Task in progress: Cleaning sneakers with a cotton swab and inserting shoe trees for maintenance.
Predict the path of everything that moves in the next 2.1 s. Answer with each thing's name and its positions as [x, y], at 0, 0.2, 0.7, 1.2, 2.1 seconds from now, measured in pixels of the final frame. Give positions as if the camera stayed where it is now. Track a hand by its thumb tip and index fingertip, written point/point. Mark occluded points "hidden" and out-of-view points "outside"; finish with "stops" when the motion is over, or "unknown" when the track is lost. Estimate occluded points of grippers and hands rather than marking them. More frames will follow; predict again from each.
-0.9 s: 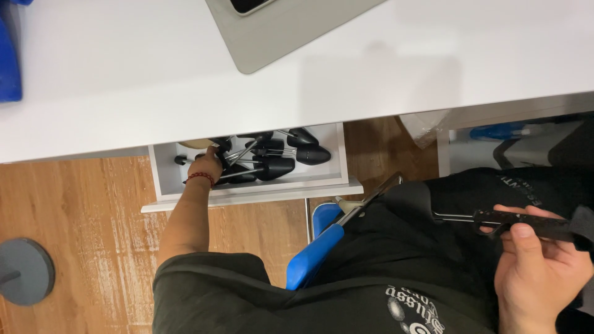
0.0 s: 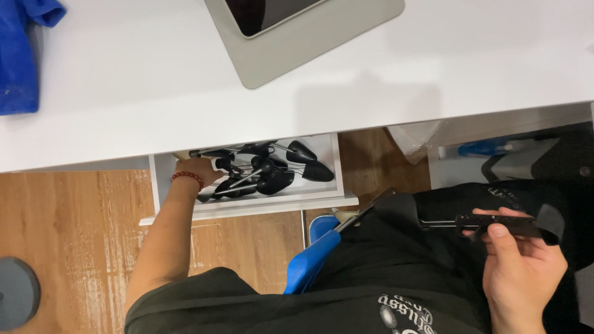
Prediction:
black adjustable shoe tree: [466, 221] [464, 222] [465, 224] [452, 242] [459, 228]
black shoe tree with metal spring rod: hidden hidden [290, 152] [461, 229] [496, 204]
left hand: [221, 172]/[207, 171] [220, 174]/[212, 171] [255, 159]/[250, 157] [363, 211]/[367, 205] [231, 128]/[219, 126]
right hand: [495, 224]/[500, 218] [494, 223]/[499, 216] [496, 226]/[496, 218] [486, 240]/[497, 194] [469, 216]/[472, 212]

